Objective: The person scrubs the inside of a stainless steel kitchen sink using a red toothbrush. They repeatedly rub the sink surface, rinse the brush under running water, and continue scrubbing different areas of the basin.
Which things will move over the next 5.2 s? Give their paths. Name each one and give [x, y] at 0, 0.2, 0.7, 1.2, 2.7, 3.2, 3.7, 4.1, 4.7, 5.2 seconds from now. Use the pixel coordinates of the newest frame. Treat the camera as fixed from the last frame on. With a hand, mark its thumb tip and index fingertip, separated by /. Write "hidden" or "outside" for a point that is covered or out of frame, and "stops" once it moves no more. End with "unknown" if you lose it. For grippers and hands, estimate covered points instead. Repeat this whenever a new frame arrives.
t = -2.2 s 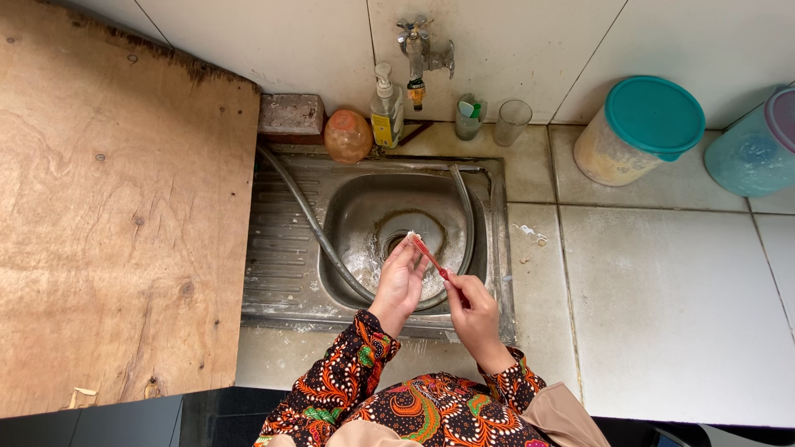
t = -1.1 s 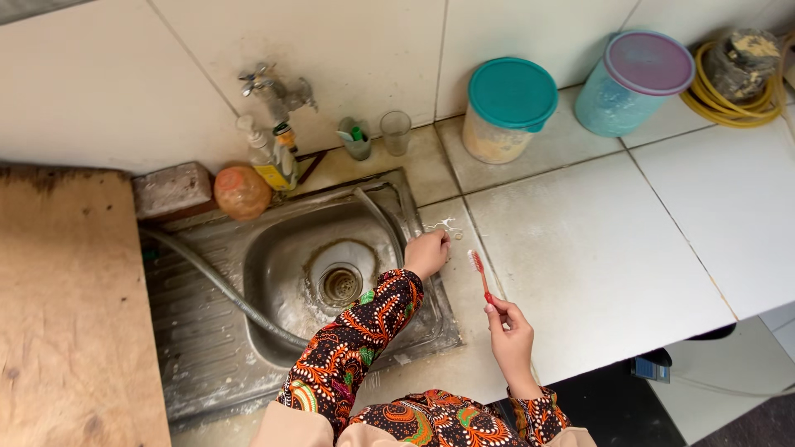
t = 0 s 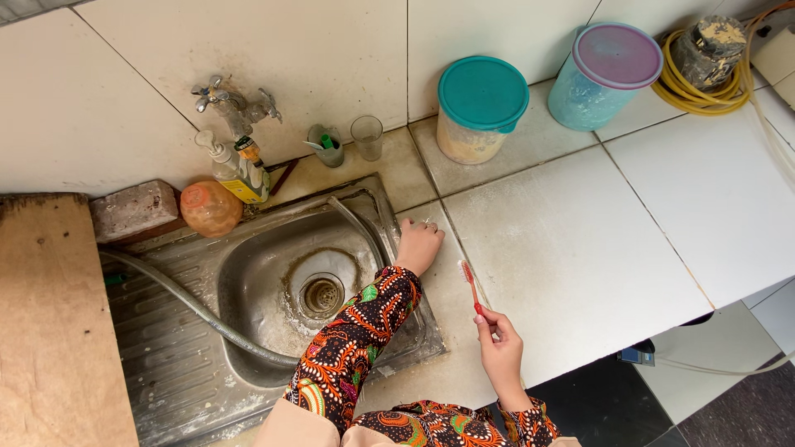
red toothbrush: [476, 299] [476, 299] [468, 297] [373, 309] [347, 324] [338, 331] [330, 338] [333, 336] [323, 343] [318, 339]
small soapy ring: hidden hidden [434, 232] [345, 276] [320, 293] [310, 298] [301, 308] [301, 311] [289, 323] [271, 332]
left hand: [431, 239]/[436, 236] [434, 240]/[438, 236] [433, 232]/[438, 229] [342, 285]/[344, 278] [319, 300]/[320, 291] [312, 312]/[315, 299] [305, 317]/[310, 303] [303, 320]/[310, 311] [288, 328]/[289, 331] [268, 337]/[268, 340]
right hand: [477, 318]/[477, 308] [477, 319]/[478, 308] [470, 317]/[471, 306] [384, 325]/[382, 315] [359, 338]/[358, 329] [349, 343]/[347, 333] [341, 349]/[339, 339] [347, 350]/[346, 341] [338, 356]/[335, 346] [334, 351]/[328, 340]

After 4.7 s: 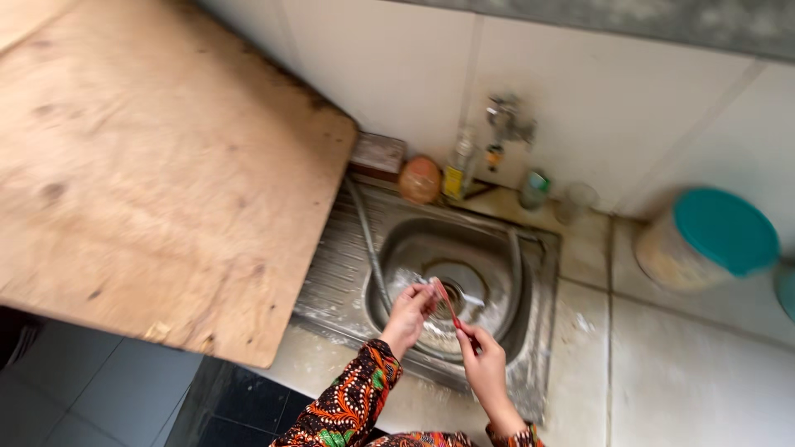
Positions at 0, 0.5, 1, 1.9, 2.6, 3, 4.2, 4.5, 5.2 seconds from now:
red toothbrush: [453, 315] [444, 313] [462, 311] [483, 308] [484, 288] [476, 293] [477, 288] stops
small soapy ring: [434, 284] [421, 280] [440, 281] [467, 270] [470, 259] [462, 253] [464, 252] [462, 250] [454, 252]
left hand: [429, 288]/[427, 291] [415, 282]/[412, 285] [437, 283]/[435, 289] [465, 270]/[463, 273] [468, 262]/[464, 264] [463, 257]/[462, 259] [462, 256]/[461, 258] [460, 254]/[458, 255] [451, 256]/[449, 258]
right hand: [459, 334]/[460, 326] [450, 331]/[449, 320] [466, 331]/[467, 322] [486, 329]/[488, 322] [482, 309]/[484, 302] [482, 309]/[484, 302] [478, 306]/[479, 298] stops

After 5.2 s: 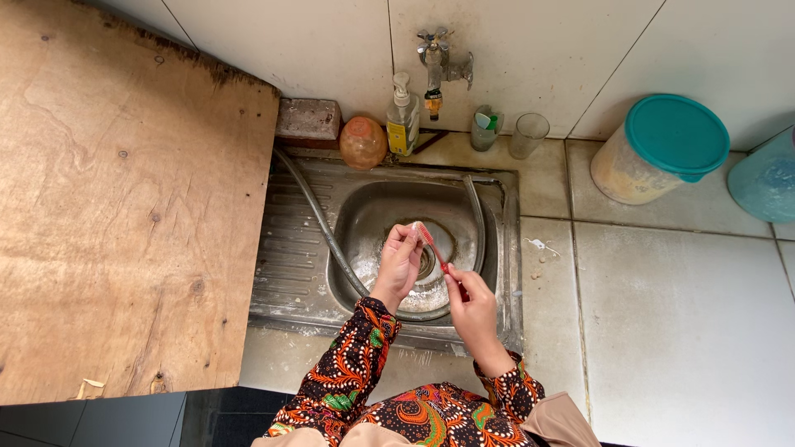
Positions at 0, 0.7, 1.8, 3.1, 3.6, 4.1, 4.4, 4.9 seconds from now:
red toothbrush: [441, 261] [458, 265] [450, 271] [452, 266] [456, 264] [450, 276] [460, 267] [449, 274]
small soapy ring: [415, 227] [430, 238] [422, 236] [431, 239] [437, 243] [428, 239] [433, 242] [424, 237]
left hand: [412, 232]/[411, 234] [419, 237]/[420, 238] [423, 240]/[425, 241] [426, 242]/[429, 241] [433, 243]/[435, 243] [429, 241]/[430, 242] [426, 242]/[429, 244] [419, 239]/[424, 238]

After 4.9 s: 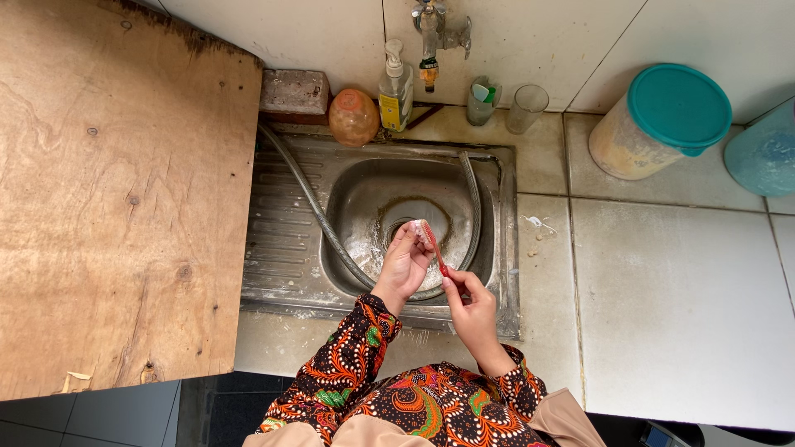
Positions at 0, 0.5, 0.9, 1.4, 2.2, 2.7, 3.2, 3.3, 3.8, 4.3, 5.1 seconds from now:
left hand: [410, 227]/[415, 225] [418, 230]/[420, 232] [413, 229]/[417, 231] [415, 228]/[417, 229] [416, 227]/[410, 224] [414, 229]/[410, 226] [408, 225]/[400, 216] [408, 226]/[399, 216] [407, 227]/[397, 219] [417, 231]/[379, 199] [415, 231]/[384, 204]

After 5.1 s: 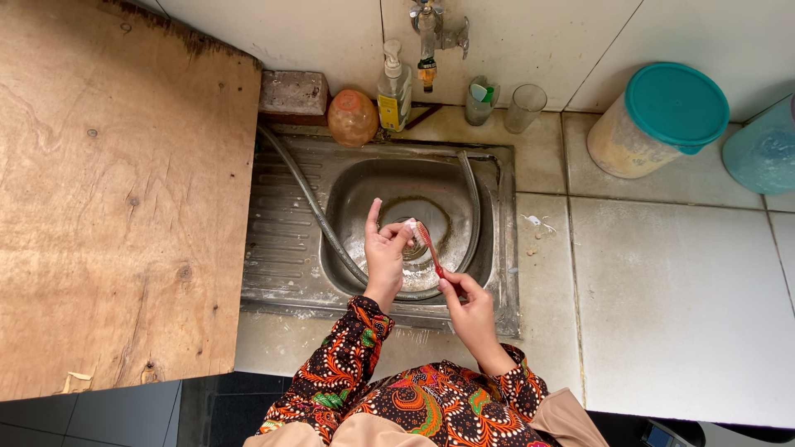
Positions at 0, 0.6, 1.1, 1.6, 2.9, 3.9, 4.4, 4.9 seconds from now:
left hand: [414, 229]/[384, 202] [407, 226]/[388, 209] [410, 232]/[391, 213] [412, 233]/[394, 211] [414, 233]/[404, 220] [404, 225]/[392, 217] [407, 229]/[394, 215] [414, 233]/[379, 197]

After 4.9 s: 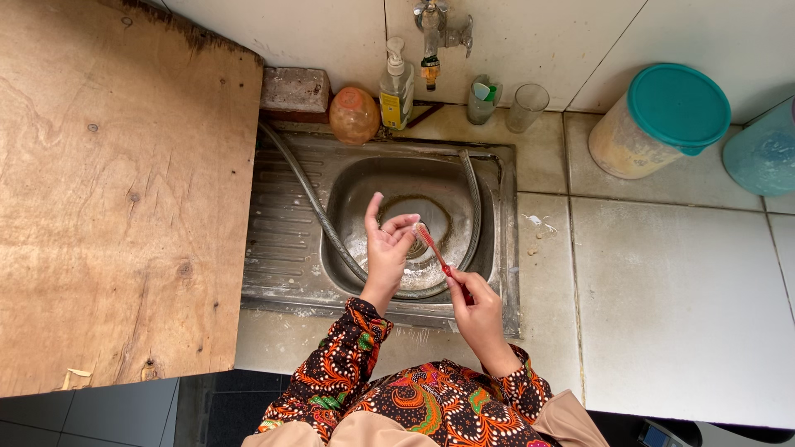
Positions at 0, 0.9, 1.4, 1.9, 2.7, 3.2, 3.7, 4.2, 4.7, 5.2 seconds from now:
left hand: [414, 233]/[379, 197] [412, 235]/[408, 221] [413, 233]/[408, 219] [411, 232]/[403, 216] [408, 228]/[405, 213] [409, 231]/[408, 216] [411, 232]/[405, 221] [419, 236]/[415, 227] [417, 236]/[414, 227] [408, 228]/[403, 220]

